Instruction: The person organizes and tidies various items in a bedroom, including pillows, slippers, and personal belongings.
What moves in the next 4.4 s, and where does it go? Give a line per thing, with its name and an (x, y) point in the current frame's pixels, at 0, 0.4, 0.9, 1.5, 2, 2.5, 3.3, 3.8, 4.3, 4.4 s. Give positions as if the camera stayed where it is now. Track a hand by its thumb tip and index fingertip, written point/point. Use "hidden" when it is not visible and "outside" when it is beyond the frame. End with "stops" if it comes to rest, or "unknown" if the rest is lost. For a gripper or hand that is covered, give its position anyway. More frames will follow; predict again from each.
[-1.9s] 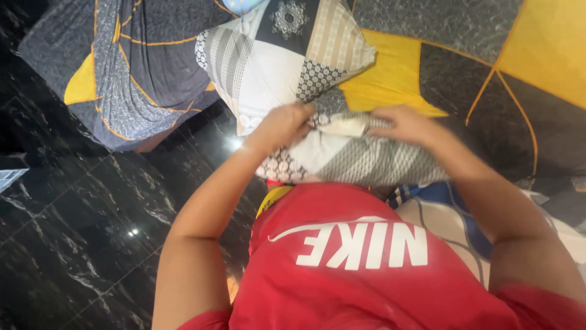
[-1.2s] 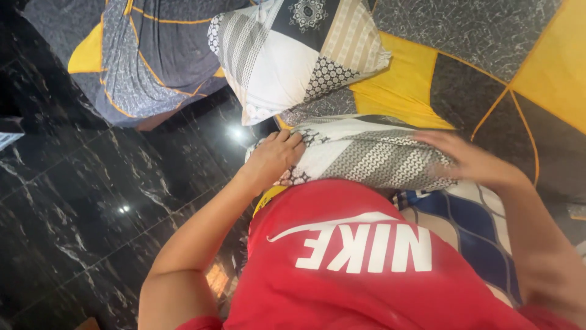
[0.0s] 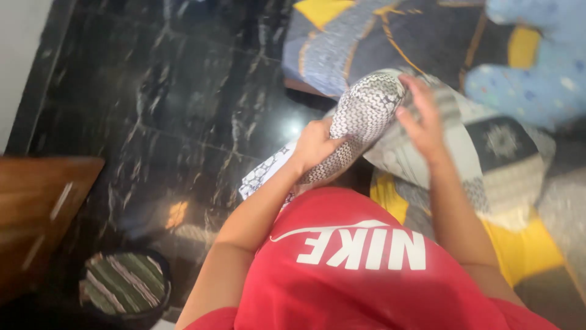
patchwork pillow in black, white and beige: (337, 139) (280, 83) (317, 43) (344, 27) outside outside outside outside outside outside
left hand: (349, 137)/(343, 122) outside outside outside outside outside outside outside outside outside
right hand: (398, 112)/(402, 79) (302, 7)/outside outside outside outside outside outside outside outside outside

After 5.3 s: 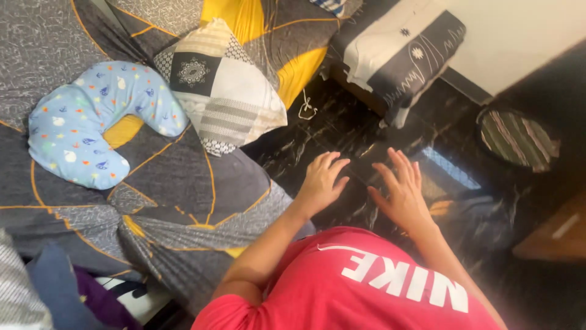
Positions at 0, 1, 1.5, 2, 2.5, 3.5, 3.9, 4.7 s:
patchwork pillow with a pale floral patch: (220, 89) (220, 89) (220, 89) (214, 76) (179, 56) (317, 26) (345, 34) (332, 46)
left hand: (346, 179)/(347, 158) (283, 79)/(270, 60) (245, 111)/(229, 128) (219, 96)/(219, 99) (206, 23)/(198, 29) (340, 28)/(334, 27) (369, 42)/(360, 40) (330, 58)/(330, 64)
right hand: (371, 192)/(376, 165) (302, 78)/(292, 61) (267, 97)/(275, 89) (251, 70)/(250, 78) (257, 73)/(256, 91) outside outside (343, 14)/(349, 11)

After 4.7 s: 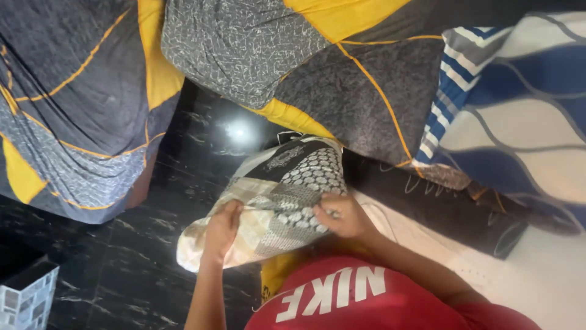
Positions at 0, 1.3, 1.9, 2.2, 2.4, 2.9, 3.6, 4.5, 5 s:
patchwork pillow with a pale floral patch: (270, 202) (291, 223) (277, 211) (235, 225) (203, 245) (115, 189) outside outside (35, 104)
left hand: (241, 207)/(240, 205) (303, 230)/(295, 229) (243, 262)/(238, 249) (167, 283)/(187, 275) (90, 323)/(136, 286) outside outside (16, 9)/(35, 9) (63, 59)/(92, 51)
right hand: (316, 212)/(330, 218) (323, 248)/(315, 230) (304, 231)/(300, 228) (267, 245)/(253, 244) (264, 247)/(247, 240) (239, 127)/(223, 104) outside outside outside

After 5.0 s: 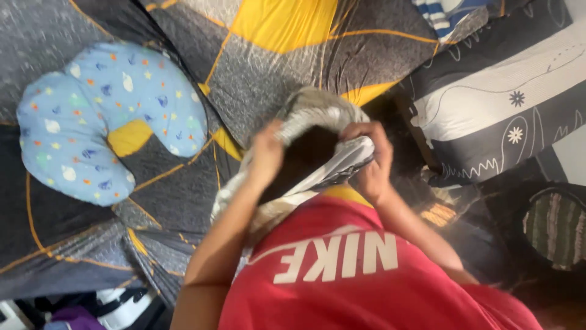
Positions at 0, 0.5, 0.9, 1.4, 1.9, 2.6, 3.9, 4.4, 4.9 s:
patchwork pillow with a pale floral patch: (298, 156) (328, 147) (307, 138) (306, 148) (306, 148) (306, 149) (307, 148) (298, 151) (298, 152)
left hand: (276, 139)/(284, 122) (295, 186)/(301, 170) (289, 164)/(295, 142) (308, 205)/(313, 202) (274, 194)/(280, 184) (227, 162)/(226, 158) (264, 184)/(267, 177) (243, 187)/(244, 173) (236, 190)/(233, 180)
right hand: (356, 154)/(351, 138) (432, 113)/(433, 111) (338, 149)/(341, 133) (313, 153)/(314, 135) (333, 159)/(329, 140) (265, 189)/(256, 172) (263, 195)/(256, 185) (321, 159)/(307, 135) (365, 163)/(360, 158)

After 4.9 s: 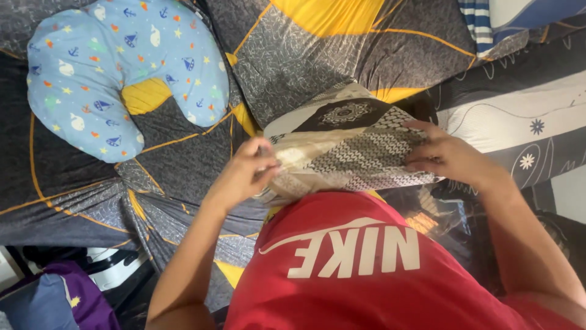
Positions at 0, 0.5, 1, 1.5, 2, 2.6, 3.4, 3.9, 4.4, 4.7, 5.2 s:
patchwork pillow with a pale floral patch: (348, 147) (340, 142) (337, 141) (318, 140) (340, 260) outside outside outside outside outside outside
left hand: (277, 174)/(277, 163) (266, 172)/(280, 150) (277, 208)/(273, 168) (282, 201)/(278, 187) outside outside outside outside outside outside outside
right hand: (412, 168)/(407, 163) (406, 140)/(396, 128) (417, 177)/(413, 150) (414, 145)/(406, 121) (421, 250)/(401, 243) outside outside outside outside outside outside

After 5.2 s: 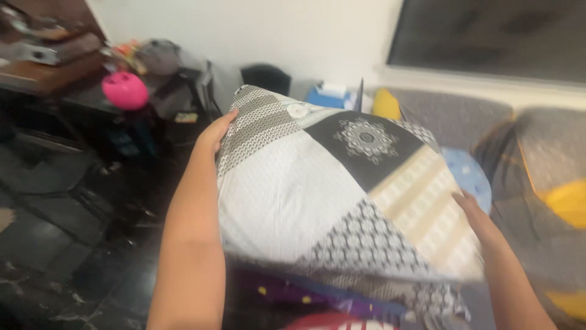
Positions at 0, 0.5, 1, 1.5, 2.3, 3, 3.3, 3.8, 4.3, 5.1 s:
patchwork pillow with a pale floral patch: (343, 188) (346, 192) hidden hidden hidden hidden (327, 194) stops
white tissue: hidden hidden outside outside outside outside outside (141, 309) outside outside
left hand: (236, 111)/(243, 118) (259, 145)/(248, 127) (83, 224)/(54, 201) outside outside outside (2, 289)/outside (160, 329)/outside outside outside
right hand: (454, 194)/(447, 189) (353, 204)/(364, 179) (108, 255)/(96, 238) outside outside outside (1, 291)/(3, 296) outside outside outside

